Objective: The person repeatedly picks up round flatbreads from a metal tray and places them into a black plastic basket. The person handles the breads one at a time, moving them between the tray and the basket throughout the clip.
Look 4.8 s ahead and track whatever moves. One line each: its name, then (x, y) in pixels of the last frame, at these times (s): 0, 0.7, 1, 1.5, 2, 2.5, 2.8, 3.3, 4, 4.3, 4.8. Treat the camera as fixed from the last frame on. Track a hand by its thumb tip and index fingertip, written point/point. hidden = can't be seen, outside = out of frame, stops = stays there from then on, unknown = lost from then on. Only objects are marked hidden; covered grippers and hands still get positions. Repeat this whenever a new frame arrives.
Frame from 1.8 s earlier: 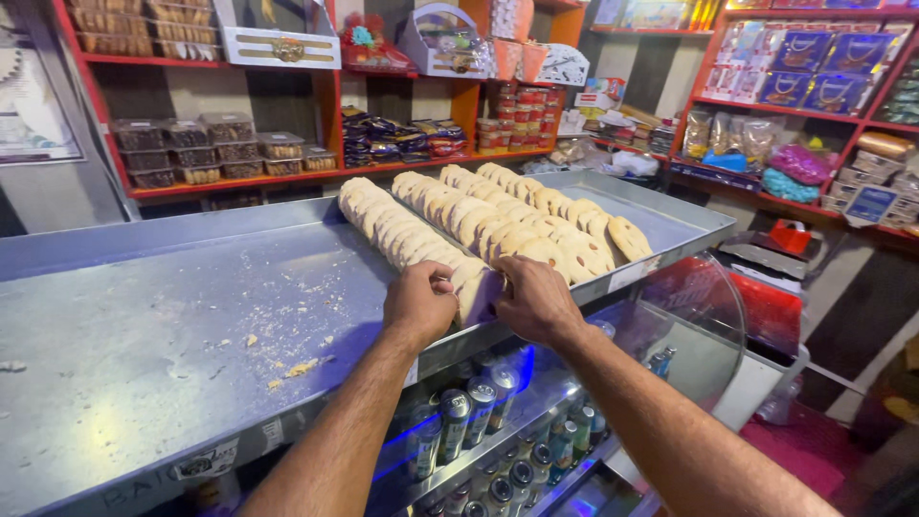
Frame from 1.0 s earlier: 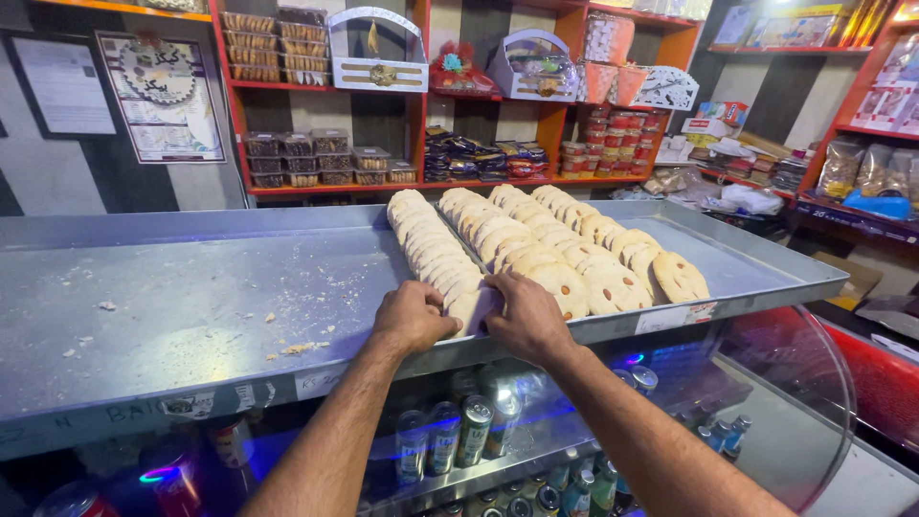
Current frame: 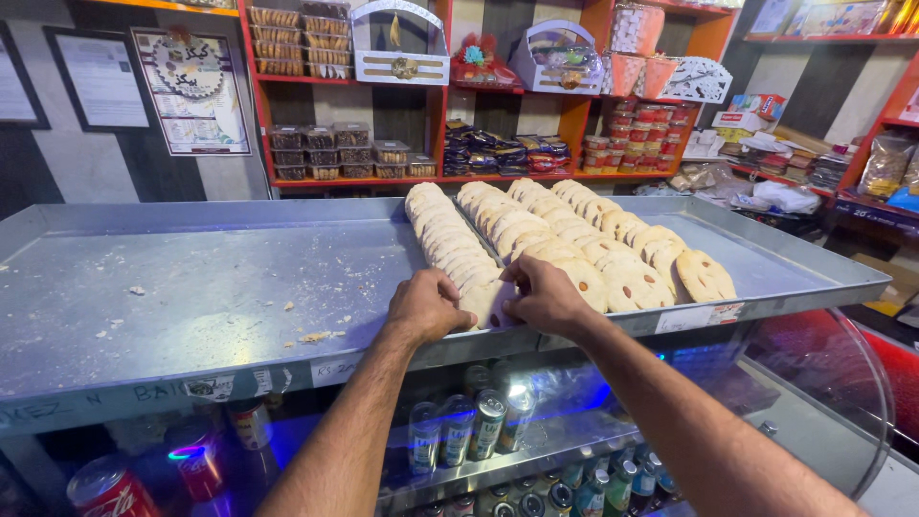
round flatbread with almond: (488, 302) (484, 268) (493, 268) (591, 297) (779, 433) outside outside hidden hidden hidden hidden
left hand: (470, 324)/(459, 300) (463, 283)/(455, 262) (475, 282)/(470, 261) (577, 305)/(572, 279) (739, 428)/(734, 390) outside outside outside outside outside outside
right hand: (502, 309)/(505, 283) (502, 265)/(513, 244) (518, 266)/(534, 245) (626, 299)/(647, 277) (816, 447)/(856, 420) outside outside unknown

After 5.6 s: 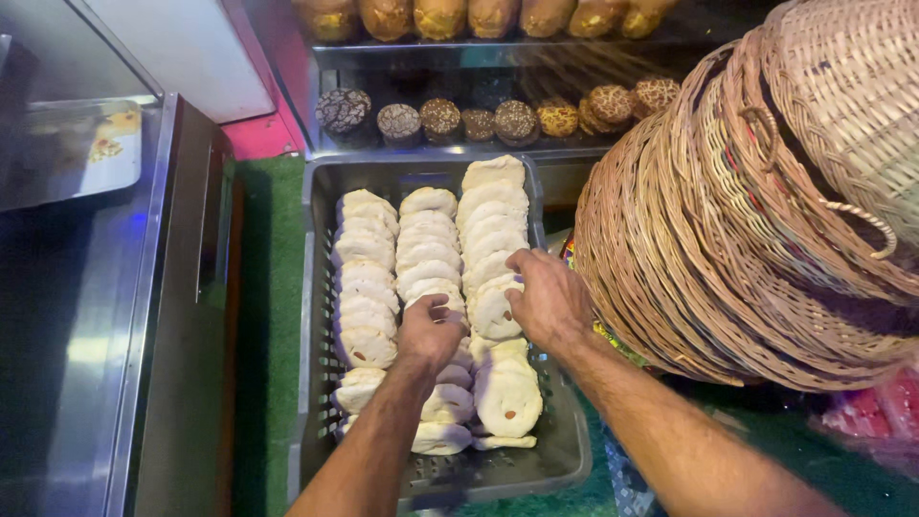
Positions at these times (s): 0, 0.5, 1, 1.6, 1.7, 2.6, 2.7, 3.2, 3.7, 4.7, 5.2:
left hand: (465, 331)/(449, 301) (394, 302)/(375, 267) (143, 221)/(120, 173) unknown
right hand: (511, 293)/(511, 268) (449, 272)/(446, 241) (195, 197)/(190, 146) unknown

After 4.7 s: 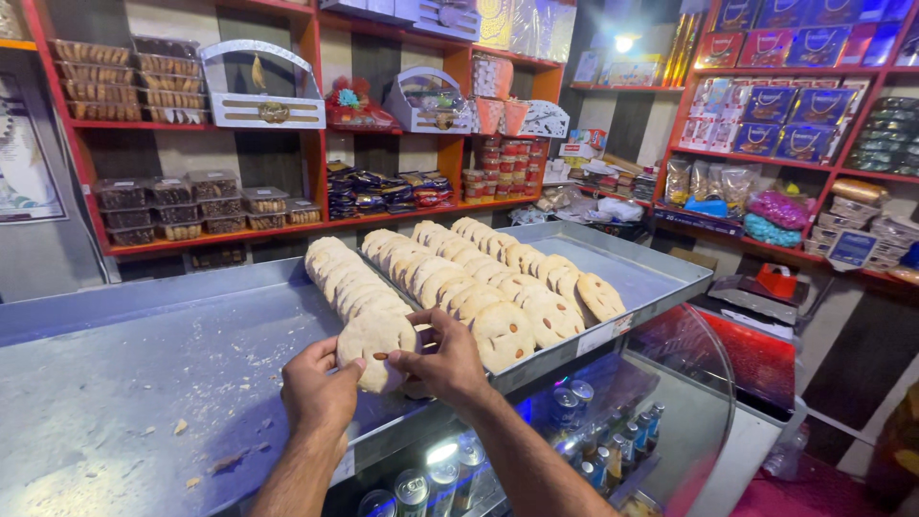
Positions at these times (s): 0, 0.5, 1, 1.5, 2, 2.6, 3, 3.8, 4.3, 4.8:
round flatbread with almond: (376, 349) (395, 335) (562, 402) outside outside outside outside outside stops
left hand: (364, 362)/(351, 338) (398, 354)/(370, 305) (551, 411)/(541, 362) outside outside outside outside outside outside outside
right hand: (389, 355)/(404, 325) (404, 336)/(420, 307) (581, 420)/(596, 372) outside outside outside outside outside outside outside

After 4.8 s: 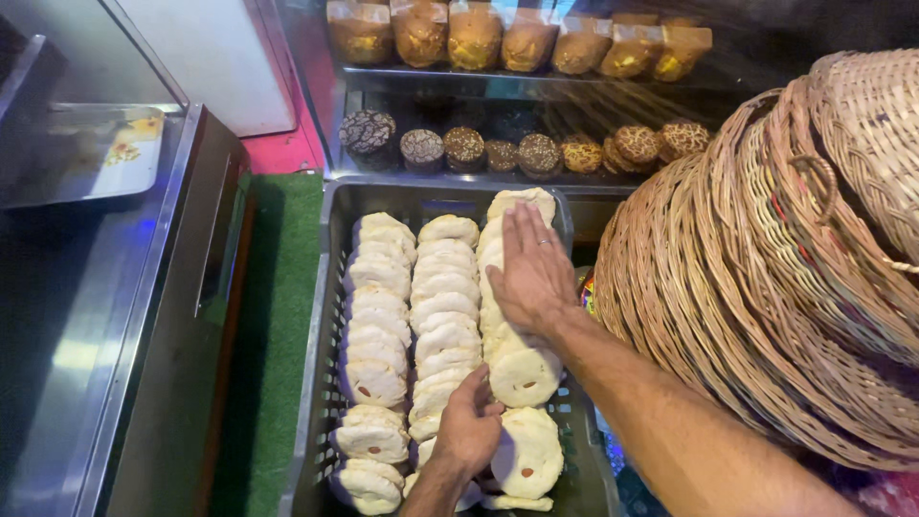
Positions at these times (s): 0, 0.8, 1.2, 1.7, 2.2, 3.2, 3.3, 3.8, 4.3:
left hand: (490, 417)/(489, 367) (487, 442)/(488, 397) (466, 425)/(460, 374) (257, 312)/(281, 269) outside unknown
right hand: (485, 266)/(508, 210) (524, 381)/(525, 314) (534, 348)/(517, 291) (346, 267)/(320, 200) outside unknown

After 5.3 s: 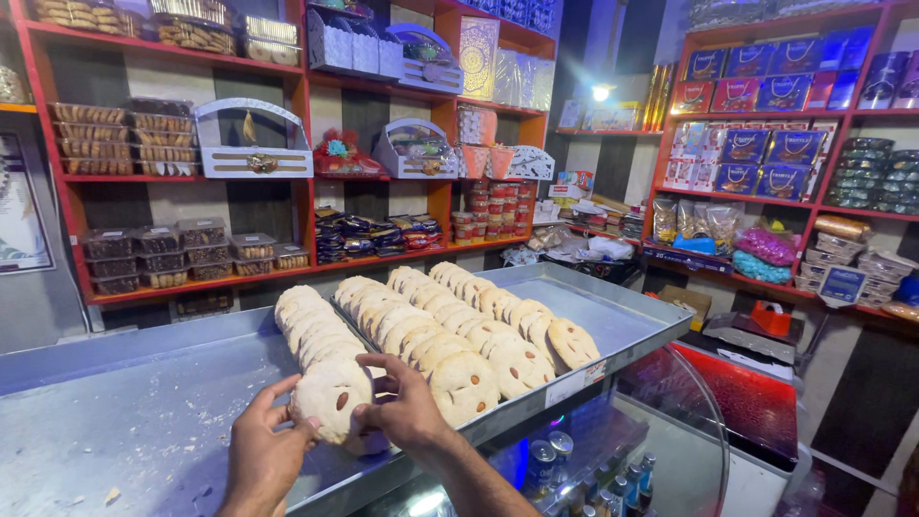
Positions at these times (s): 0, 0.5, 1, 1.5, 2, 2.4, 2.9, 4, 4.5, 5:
round flatbread with almond: (332, 399) (341, 396) (399, 389) (571, 483) outside outside hidden hidden hidden hidden
left hand: (319, 423)/(303, 378) (327, 418)/(311, 368) (382, 411)/(370, 357) (548, 501)/(545, 434) outside outside unknown
right hand: (361, 416)/(359, 361) (368, 407)/(369, 361) (422, 412)/(428, 356) outside/(613, 453) outside outside unknown

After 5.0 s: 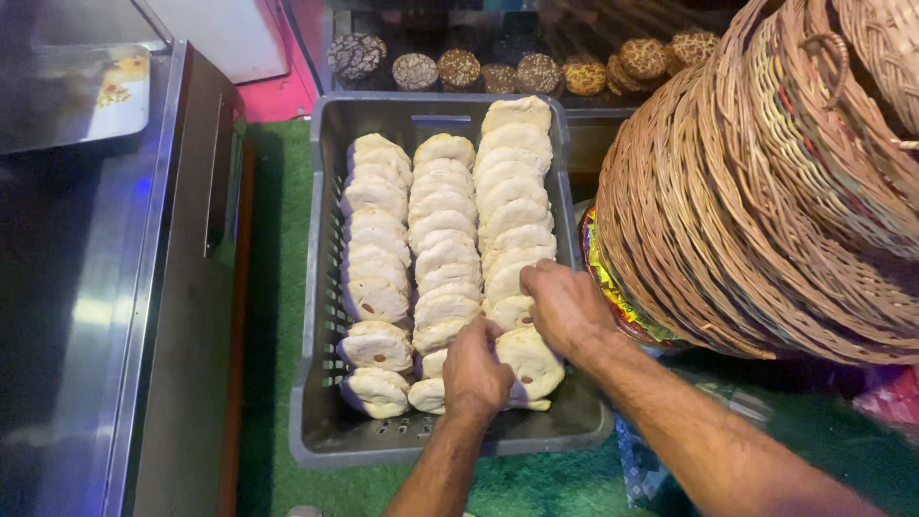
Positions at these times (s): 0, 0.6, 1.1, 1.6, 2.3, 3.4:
left hand: (494, 368)/(498, 339) (442, 333)/(443, 292) (206, 233)/(208, 177) outside unknown
right hand: (535, 310)/(530, 301) (525, 241)/(508, 241) (239, 118)/(233, 126) outside unknown

